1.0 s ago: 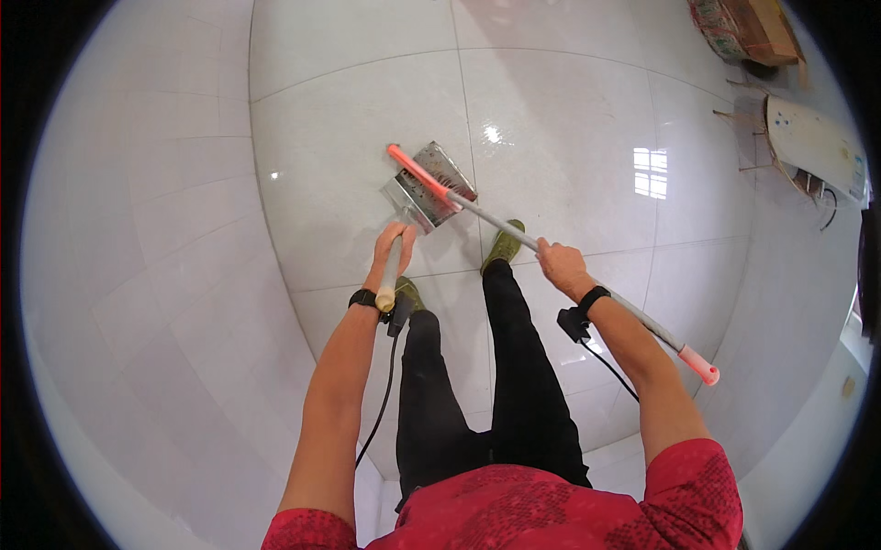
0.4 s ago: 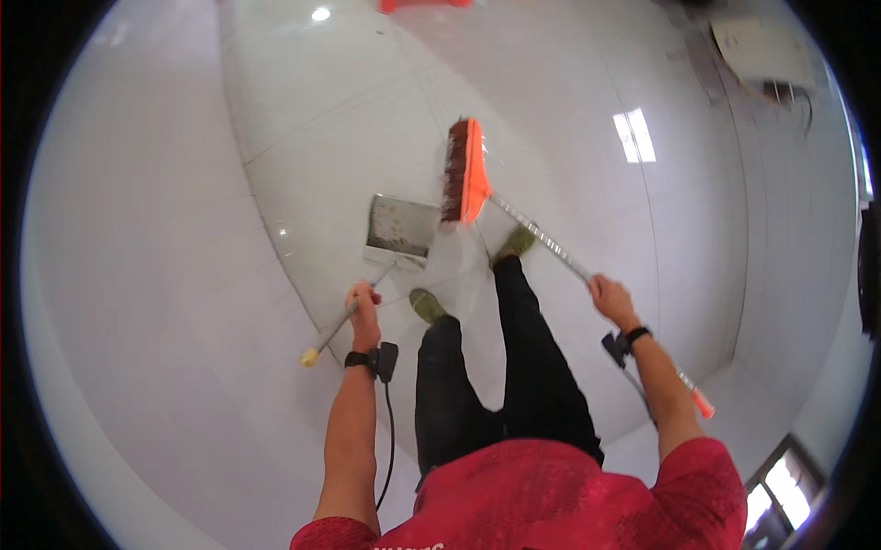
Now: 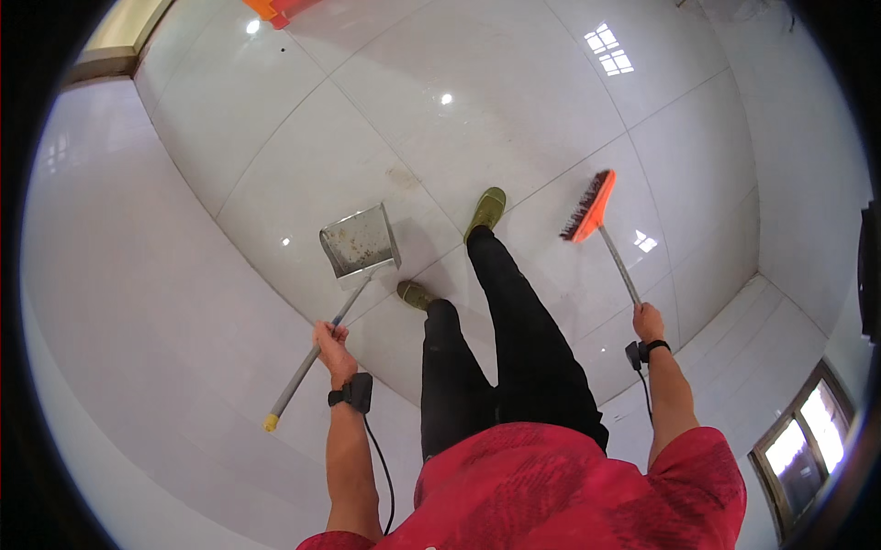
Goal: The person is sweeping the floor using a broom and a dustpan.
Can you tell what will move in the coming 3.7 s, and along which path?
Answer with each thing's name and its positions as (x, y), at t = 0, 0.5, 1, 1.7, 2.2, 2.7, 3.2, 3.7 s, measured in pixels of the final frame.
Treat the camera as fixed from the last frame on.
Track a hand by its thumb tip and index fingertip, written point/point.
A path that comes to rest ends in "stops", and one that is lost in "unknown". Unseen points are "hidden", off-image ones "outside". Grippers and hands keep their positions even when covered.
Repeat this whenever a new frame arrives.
orange broom with metal handle: (595, 217) (462, 132) (537, 156) (433, 142) (488, 90) (418, 110) (578, 173) (701, 237)
long-handled metal dustpan: (362, 250) (370, 241) (356, 248) (353, 249) (338, 252) (351, 235) (360, 273) (392, 180)
left hand: (318, 324)/(328, 329) (305, 328)/(319, 332) (311, 330)/(322, 335) (317, 326)/(329, 332) (323, 328)/(336, 333) (306, 331)/(320, 335) (285, 337)/(304, 345) (304, 271)/(325, 276)
right hand: (635, 301)/(639, 309) (537, 212)/(544, 215) (623, 252)/(630, 253) (517, 211)/(527, 215) (585, 178)/(592, 183) (509, 162)/(518, 166) (669, 289)/(675, 295) (711, 376)/(704, 390)

